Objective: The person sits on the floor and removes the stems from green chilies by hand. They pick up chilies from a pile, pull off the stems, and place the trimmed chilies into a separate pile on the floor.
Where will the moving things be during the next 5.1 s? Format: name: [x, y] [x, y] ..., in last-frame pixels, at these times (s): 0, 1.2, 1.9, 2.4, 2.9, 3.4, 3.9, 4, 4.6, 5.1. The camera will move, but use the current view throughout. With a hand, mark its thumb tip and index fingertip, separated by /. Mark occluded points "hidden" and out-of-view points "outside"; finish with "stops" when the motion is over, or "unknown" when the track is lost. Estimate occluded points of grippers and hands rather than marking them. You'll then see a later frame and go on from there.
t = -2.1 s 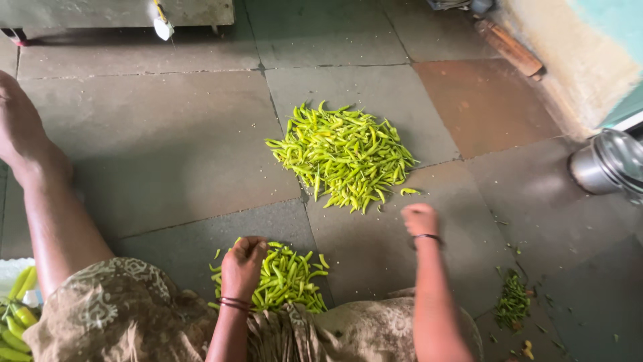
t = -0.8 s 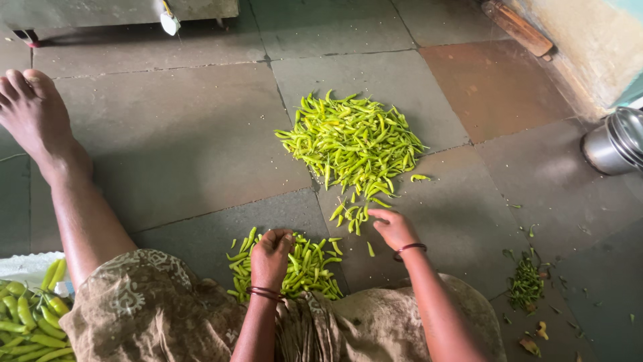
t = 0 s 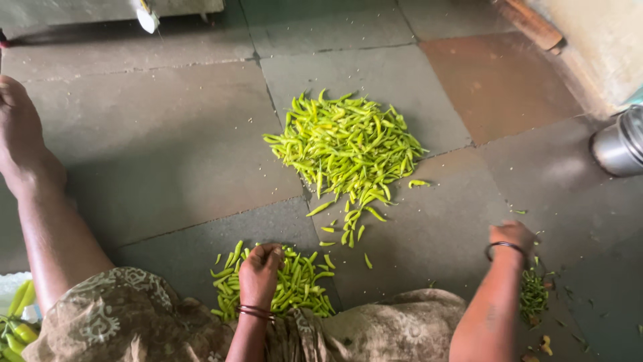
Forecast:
left hand: [276, 249]/[277, 247] [280, 254]/[282, 251] [304, 260]/[307, 271] [294, 261]/[293, 256] [285, 269]/[291, 254] [289, 254]/[294, 242] [296, 267]/[297, 260] [287, 270]/[294, 258] [284, 258]/[285, 251] [281, 259]/[284, 252]
right hand: [490, 219]/[496, 214] [361, 211]/[358, 207] [301, 255]/[300, 253] [317, 232]/[316, 233] [333, 212]/[330, 208] [315, 236]/[307, 233] [363, 245]/[366, 237] [418, 232]/[420, 226] [376, 203]/[365, 191] [372, 211]/[376, 210]

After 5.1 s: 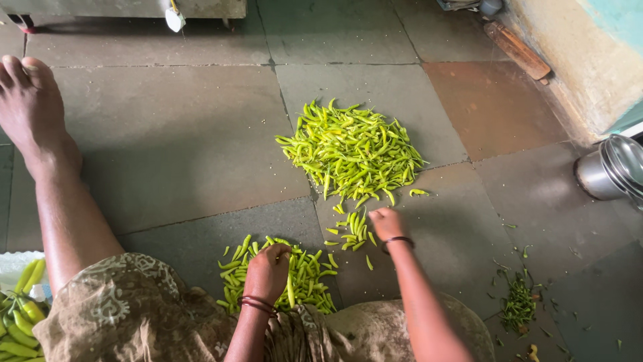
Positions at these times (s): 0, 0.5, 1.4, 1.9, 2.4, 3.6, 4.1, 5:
small bunch of green chilies: hidden [344, 226] [331, 238] [308, 254] [307, 255] [302, 252] [305, 253] hidden
left hand: [285, 254]/[287, 248] [286, 254]/[287, 249] [294, 249]/[294, 241] [303, 249]/[314, 247] [307, 251]/[314, 255] [305, 252]/[307, 265] [305, 256]/[300, 270] [283, 256]/[281, 246]
right hand: [371, 213]/[374, 213] [343, 228]/[351, 223] [332, 230]/[330, 228] [316, 243]/[307, 234] [314, 246]/[307, 239] [311, 251]/[311, 249] [315, 247]/[310, 245] [461, 247]/[492, 240]

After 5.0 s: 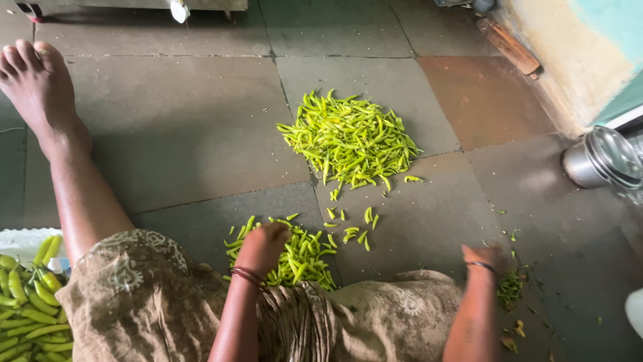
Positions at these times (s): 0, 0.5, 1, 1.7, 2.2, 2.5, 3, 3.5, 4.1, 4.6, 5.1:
small pile of trimmed green chilies: [293, 256] [293, 256] [293, 256] [293, 256] [293, 256] [293, 256] [282, 264] [279, 273] [302, 270] [289, 253] [289, 253]
left hand: [288, 236]/[287, 227] [273, 224]/[272, 221] [277, 222]/[276, 220] [275, 221]/[273, 218] [268, 215]/[267, 213] [270, 212]/[271, 211] [272, 212]/[265, 204] [272, 221]/[265, 229] [253, 245]/[255, 249] [276, 229]/[281, 232] [274, 217]/[277, 221]
right hand: [456, 237]/[486, 231] [353, 204]/[357, 197] [348, 198]/[354, 190] [330, 205]/[329, 199] [375, 195]/[374, 193] [407, 209]/[420, 210] [283, 228]/[281, 209] [272, 252]/[268, 234] [281, 321]/[270, 316] [301, 217]/[298, 212] [286, 143]/[290, 138]

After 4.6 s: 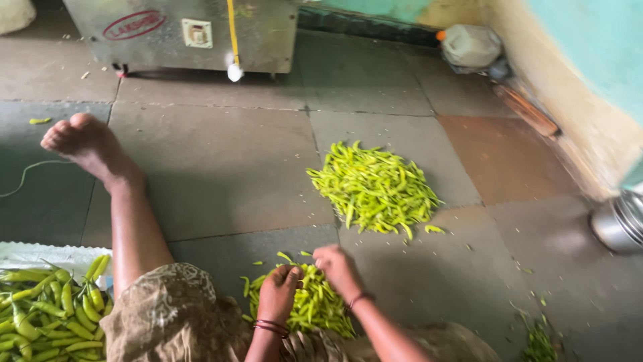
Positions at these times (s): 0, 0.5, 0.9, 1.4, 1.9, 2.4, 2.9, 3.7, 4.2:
handful of green chilies: [323, 181] [320, 172] [370, 245] [384, 245] stops
left hand: [295, 268]/[300, 271] [294, 256]/[296, 260] [311, 270]/[314, 273] [324, 274]/[328, 279] [332, 280]/[331, 276] [322, 287]/[323, 278] [304, 281]/[299, 279] [329, 293]/[326, 288] [307, 271]/[305, 266]
right hand: [320, 258]/[317, 252] [309, 182]/[313, 178] [367, 249]/[364, 241] [414, 271]/[413, 268] [352, 261]/[356, 260] [342, 275]/[341, 280] [368, 260]/[369, 254] [345, 264]/[346, 264] [363, 242]/[363, 238]

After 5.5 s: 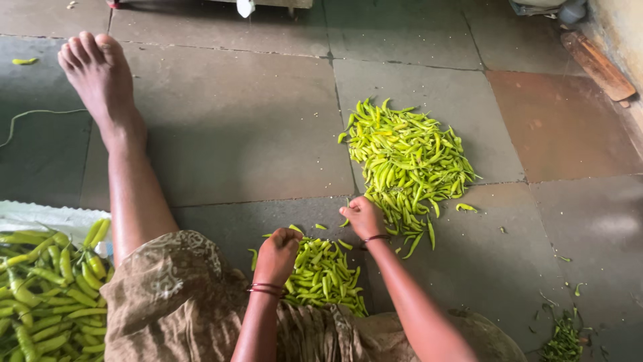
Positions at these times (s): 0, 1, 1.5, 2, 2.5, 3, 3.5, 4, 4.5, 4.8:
green chili: hidden hidden hidden hidden hidden hidden hidden hidden [357, 265] [354, 282]
left hand: [294, 241]/[298, 237] [354, 282]/[358, 285] [340, 271]/[345, 268] [325, 247]/[323, 239] [316, 241]/[315, 236] [316, 245]/[315, 238] [318, 247]/[317, 241] [330, 253]/[330, 245] [348, 261]/[348, 255] [327, 249]/[328, 244]
right hand: [343, 210]/[349, 211] [372, 275]/[373, 277] [370, 338]/[371, 329] [546, 284]/[563, 281] [402, 225]/[403, 223] [384, 234]/[386, 236] [406, 227]/[405, 223] [398, 230]/[398, 229] [361, 255]/[358, 256] [358, 262]/[354, 268]

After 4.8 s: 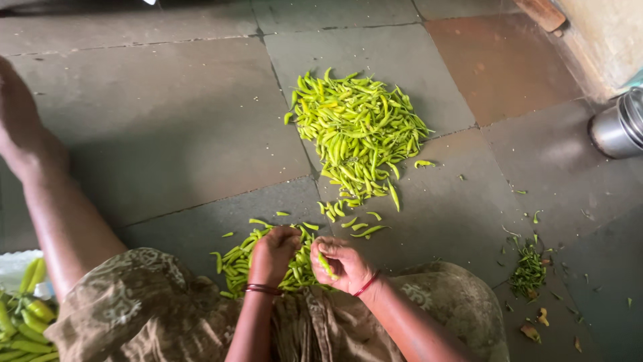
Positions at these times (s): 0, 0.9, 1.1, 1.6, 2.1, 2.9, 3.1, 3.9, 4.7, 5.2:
left hand: [297, 237]/[297, 232] [280, 233]/[275, 220] [284, 231]/[282, 223] [317, 248]/[313, 227] [291, 244]/[292, 233] [293, 233]/[291, 227] [296, 233]/[294, 227] [296, 235]/[293, 231] [308, 240]/[301, 240] [307, 245]/[301, 241]
right hand: [325, 245]/[324, 252] [398, 206]/[394, 209] [382, 215]/[391, 226] [322, 232]/[321, 234] [464, 213]/[475, 201] [367, 204]/[362, 197] [364, 224]/[365, 213] [348, 212]/[349, 211] [310, 233]/[309, 234] [356, 200]/[350, 198]

